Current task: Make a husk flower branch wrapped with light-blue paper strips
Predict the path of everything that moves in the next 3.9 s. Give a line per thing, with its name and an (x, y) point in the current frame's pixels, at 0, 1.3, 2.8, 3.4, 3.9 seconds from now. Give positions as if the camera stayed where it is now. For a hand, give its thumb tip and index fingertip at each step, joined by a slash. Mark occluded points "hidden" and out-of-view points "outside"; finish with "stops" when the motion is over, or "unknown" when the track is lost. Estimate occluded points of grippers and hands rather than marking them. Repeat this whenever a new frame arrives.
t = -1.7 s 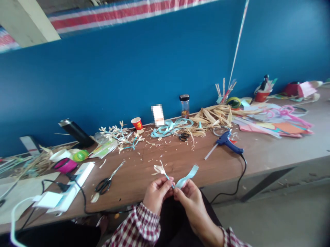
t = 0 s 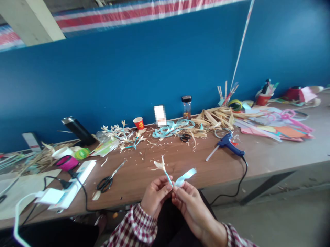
single husk flower with blue stem: (165, 171) (157, 157) (153, 161) stops
light-blue paper strip: (185, 177) (171, 166) stops
left hand: (172, 184)/(170, 177) (162, 167)/(160, 166) (161, 170)/(165, 166) (159, 173)/(164, 170) (162, 177)/(163, 175)
right hand: (175, 186)/(174, 187) (178, 161)/(179, 148) (178, 165)/(174, 164) (180, 168)/(175, 168) (182, 168)/(174, 167)

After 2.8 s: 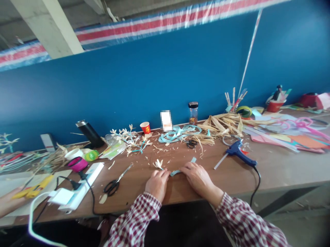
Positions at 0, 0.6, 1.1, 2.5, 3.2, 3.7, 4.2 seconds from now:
single husk flower with blue stem: (159, 166) (159, 166) (159, 168) (159, 168) (162, 167) (161, 157) (155, 152)
light-blue paper strip: (180, 169) (179, 171) (180, 172) (172, 176) (193, 169) (171, 169) (165, 159)
left hand: (167, 176)/(171, 172) (165, 179)/(170, 177) (168, 183)/(169, 181) (169, 188)/(171, 180) (167, 170)/(165, 169) (167, 164)/(165, 163) (157, 161)/(157, 159)
right hand: (185, 172)/(180, 171) (187, 175)/(181, 174) (189, 175)/(180, 173) (174, 171)/(171, 173) (174, 173)/(172, 176) (168, 169)/(167, 168) (158, 161)/(159, 165)

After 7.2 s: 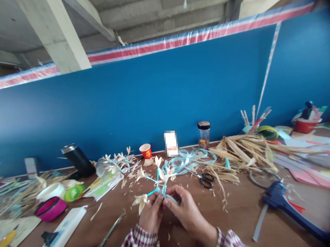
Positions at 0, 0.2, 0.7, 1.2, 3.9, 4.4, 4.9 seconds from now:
left hand: (163, 193)/(163, 196) (162, 194)/(162, 195) (164, 194)/(164, 199) (166, 194)/(166, 195) (165, 195)/(165, 193) (166, 196)/(165, 193) (169, 196)/(167, 192)
right hand: (165, 199)/(166, 196) (167, 195)/(166, 198) (165, 198)/(168, 197) (170, 194)/(171, 197) (171, 197)/(168, 196) stops

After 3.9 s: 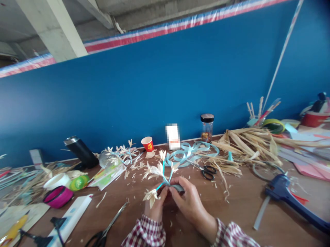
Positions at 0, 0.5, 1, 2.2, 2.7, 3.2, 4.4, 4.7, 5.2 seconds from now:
husk flower branch with blue stems: (161, 176) (163, 176) (165, 174) (166, 174) (166, 173) (165, 173) (170, 171) stops
left hand: (168, 186)/(166, 184) (168, 186)/(167, 184) (171, 187)/(169, 183) (170, 188)/(168, 181) (170, 188)/(168, 183) (170, 187)/(168, 183) (173, 190)/(171, 182) (173, 189)/(170, 181) (172, 188)/(171, 184)

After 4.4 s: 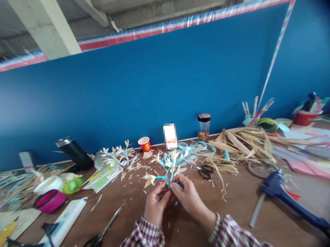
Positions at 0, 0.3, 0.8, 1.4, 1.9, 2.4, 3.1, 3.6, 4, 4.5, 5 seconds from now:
light-blue paper strip: (176, 185) (176, 186) (174, 188) (174, 190) (174, 190) (173, 189) (174, 188) (173, 190) (172, 193) (170, 199) (165, 201)
left hand: (171, 191)/(169, 182) (170, 190)/(167, 181) (169, 188)/(169, 185) (170, 189)/(170, 185) (171, 191)/(172, 189) (169, 189)/(169, 187) (169, 189)/(169, 186) (168, 188)/(167, 188) (167, 190)/(167, 189) (166, 196)/(167, 192) (167, 195)/(168, 192)
right hand: (171, 184)/(171, 185) (169, 184)/(170, 186) (169, 186)/(170, 186) (170, 186)/(169, 185) (169, 187)/(169, 187) (170, 187)/(171, 187) (172, 188)/(171, 190) (171, 189)/(170, 192) (169, 192)/(168, 195) (166, 200)/(162, 197) (163, 205)/(157, 203)

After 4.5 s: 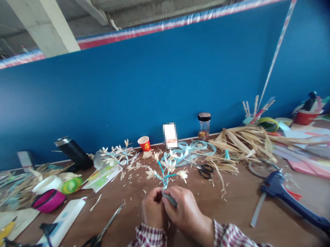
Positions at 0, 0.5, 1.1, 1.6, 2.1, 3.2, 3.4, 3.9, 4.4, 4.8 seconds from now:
light-blue paper strip: (170, 199) (165, 201) (163, 195) (168, 192) (172, 188) (176, 192) stops
husk flower branch with blue stems: (167, 173) (168, 174) (179, 179) (172, 178) (164, 176) (169, 174) (167, 172) (167, 173) (170, 174) (170, 175)
right hand: (166, 200)/(162, 197) (163, 205)/(156, 203) (163, 199)/(160, 194) outside (171, 186)/(168, 185) (172, 189)/(172, 189) (173, 186)/(173, 190) (172, 188)/(173, 192) (171, 186)/(173, 194) (171, 186)/(175, 196)

